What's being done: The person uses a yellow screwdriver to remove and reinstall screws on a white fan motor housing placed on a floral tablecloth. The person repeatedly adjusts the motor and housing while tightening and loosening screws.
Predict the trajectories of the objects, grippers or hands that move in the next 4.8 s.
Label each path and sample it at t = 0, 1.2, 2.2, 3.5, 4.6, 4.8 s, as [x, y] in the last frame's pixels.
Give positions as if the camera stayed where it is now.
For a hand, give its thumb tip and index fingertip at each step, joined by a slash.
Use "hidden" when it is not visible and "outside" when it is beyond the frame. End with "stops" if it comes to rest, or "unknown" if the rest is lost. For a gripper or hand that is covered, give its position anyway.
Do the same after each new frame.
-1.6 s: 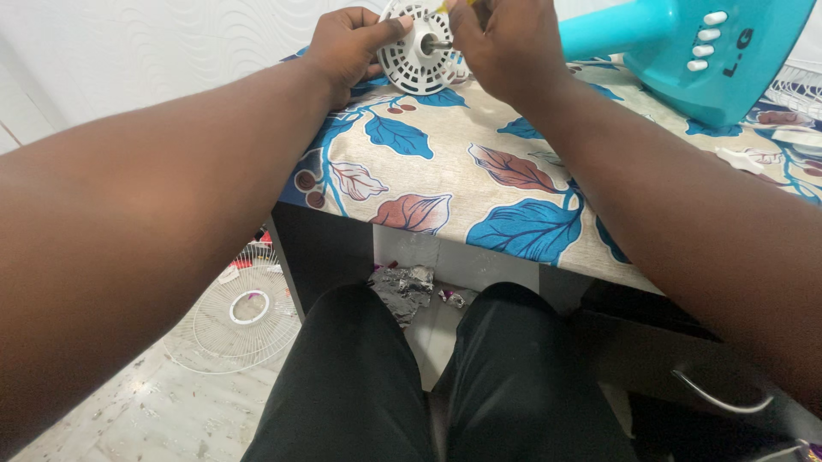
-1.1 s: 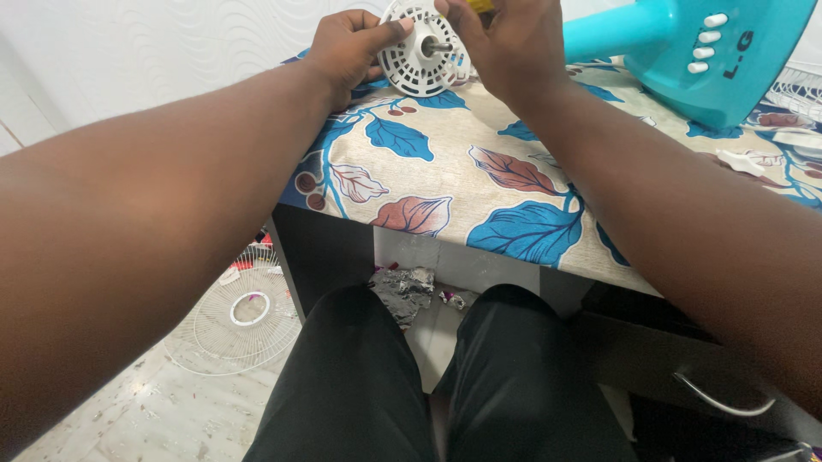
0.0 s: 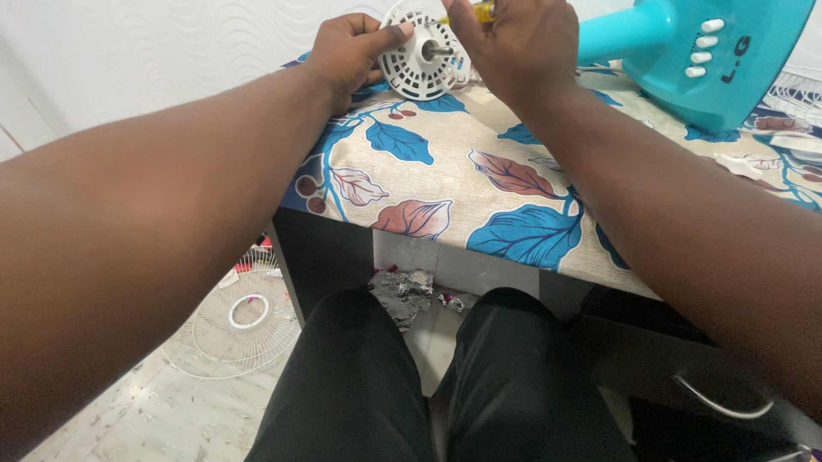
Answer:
right hand: [457, 8]/[475, 2] [447, 13]/[458, 4] [464, 5]/outside [433, 19]/[468, 3] [447, 20]/[455, 15] [454, 12]/[463, 13]

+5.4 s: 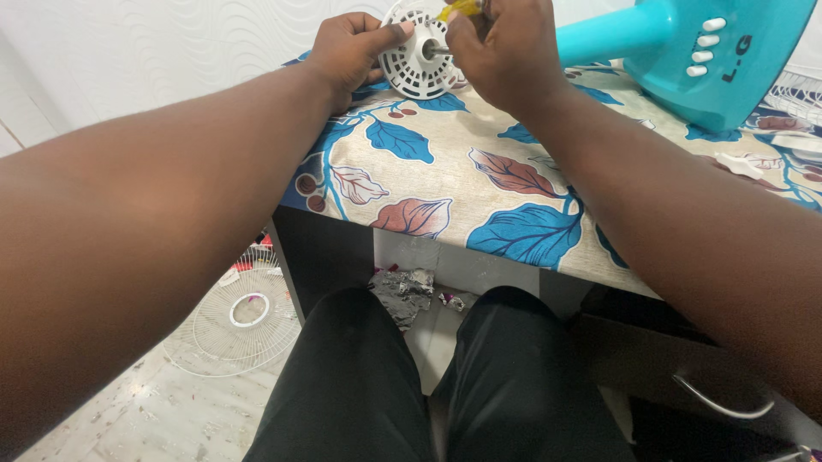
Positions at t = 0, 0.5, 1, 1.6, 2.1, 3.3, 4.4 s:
yellow screwdriver: [462, 9] [476, 9] [478, 18] [472, 15] [466, 12] [484, 16] [472, 7]
right hand: [449, 20]/[454, 17] [455, 5]/outside outside/[480, 12] [449, 12]/[467, 9] [455, 26]/[457, 16] [453, 4]/[467, 1] [454, 10]/[474, 9]

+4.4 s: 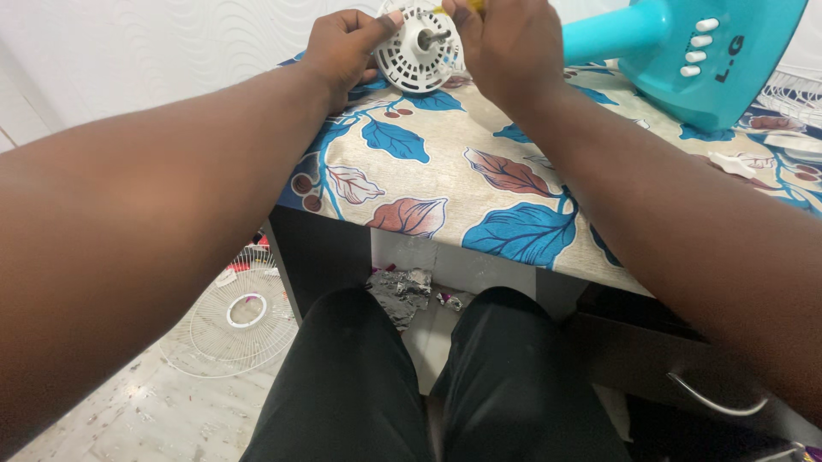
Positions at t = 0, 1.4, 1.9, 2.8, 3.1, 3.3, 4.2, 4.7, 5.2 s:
yellow screwdriver: [470, 6] [464, 9] [464, 11] [472, 21] [467, 13] [464, 26] [445, 65] [444, 66] [451, 69]
left hand: [399, 19]/[380, 40] [397, 24]/[378, 44] [398, 27]/[379, 46] [403, 42]/[392, 38] [403, 40]/[393, 36] [402, 39]/[392, 34] [397, 44]/[390, 36] [333, 40]/[333, 41] [332, 110]/[333, 100]
right hand: [452, 10]/[472, 8] [455, 17]/[475, 6] [457, 17]/[476, 10] [451, 13]/[477, 14] [448, 10]/[472, 8] [455, 6]/[490, 34] [441, 81]/[458, 72] [440, 82]/[458, 77] [452, 85]/[473, 85]

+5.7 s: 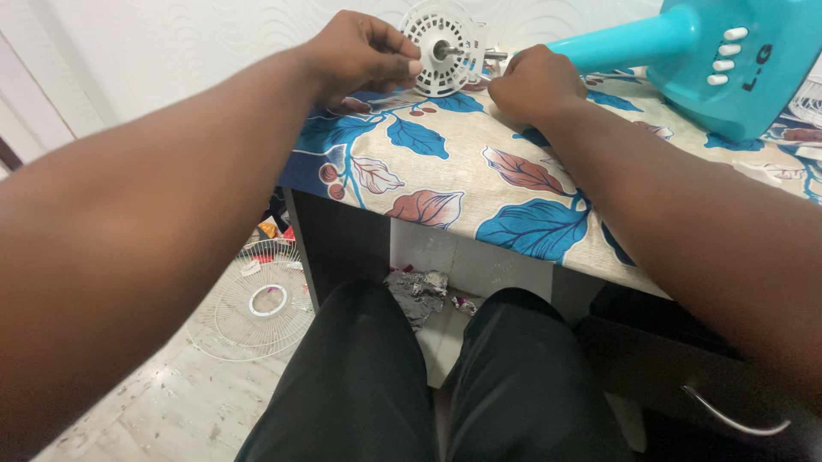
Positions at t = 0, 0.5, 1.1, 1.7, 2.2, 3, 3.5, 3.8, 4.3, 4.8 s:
white fan motor housing: [439, 51] [439, 51] [439, 51] [432, 50] [437, 48] [449, 32] [453, 20] [450, 15] stops
left hand: [411, 71]/[409, 60] [444, 77]/[439, 58] [440, 61]/[428, 52] [407, 13]/[377, 36] [422, 5]/[418, 43] outside/[411, 5] [460, 71]/[448, 16] [460, 65]/[432, 12] [460, 58]/[429, 3] [461, 62]/outside
right hand: [500, 89]/[507, 84] [454, 77]/[462, 67] [445, 83]/[448, 71] [450, 77]/[456, 64] [463, 59]/[463, 48] [498, 1]/[507, 5] outside [492, 12]/outside [471, 27]/[476, 19] [468, 29]/[473, 18]

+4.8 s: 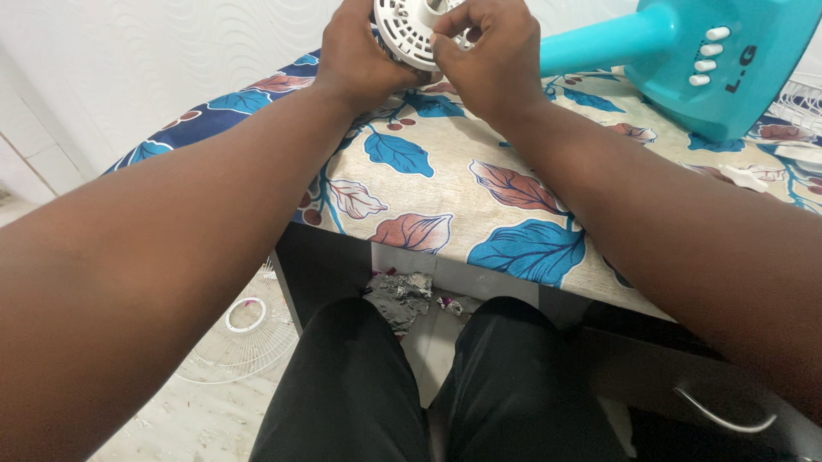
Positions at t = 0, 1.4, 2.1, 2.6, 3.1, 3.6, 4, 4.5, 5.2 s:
yellow screwdriver: [483, 110] [483, 110] [470, 64] [452, 37] [456, 30] [473, 17] [476, 16] [456, 23] [463, 21]
left hand: [433, 72]/[398, 8] [431, 70]/[397, 15] [418, 71]/[378, 12] [410, 70]/[368, 17] [411, 70]/[368, 14] stops
right hand: [439, 40]/[443, 28] [456, 36]/[463, 25] [468, 77]/[465, 58] [460, 48]/[459, 30] [471, 25]/[479, 18] [462, 33]/[471, 11] [460, 32]/[468, 15] [471, 10]/[467, 16] [488, 2]/[484, 15]

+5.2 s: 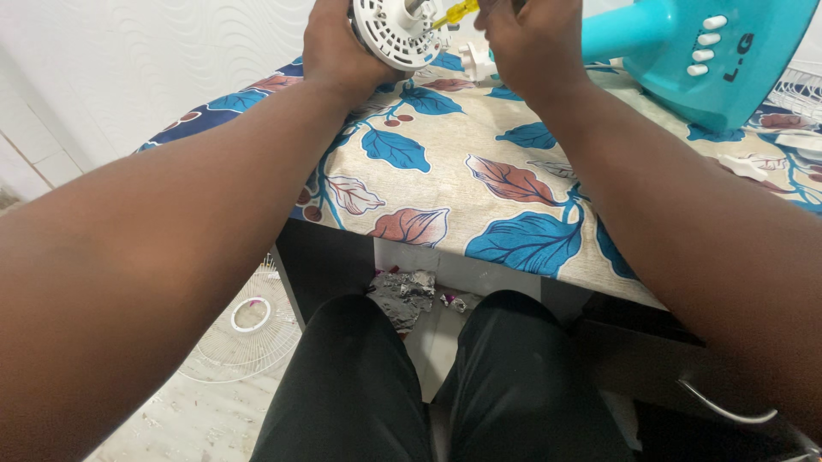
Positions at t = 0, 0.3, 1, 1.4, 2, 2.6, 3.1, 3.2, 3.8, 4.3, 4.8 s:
yellow screwdriver: [459, 12] [466, 20] [468, 41] [469, 34] [461, 48] [467, 49] [464, 43] [464, 40] [448, 54] [462, 45] [470, 43]
left hand: [412, 69]/[370, 6] [413, 67]/[369, 6] [411, 65]/[367, 7] [413, 69]/outside [413, 76]/[370, 3] [399, 81]/[360, 4] [400, 78]/[362, 2] stops
right hand: outside/[480, 6] [475, 11]/[484, 5] [447, 46]/[464, 29] [447, 40]/[470, 31] [448, 41]/[472, 36] [451, 50]/[471, 43] [455, 58]/[470, 31] [454, 49]/[467, 34] [451, 38]/[477, 52] [457, 29]/[477, 37] [457, 43]/[478, 53]

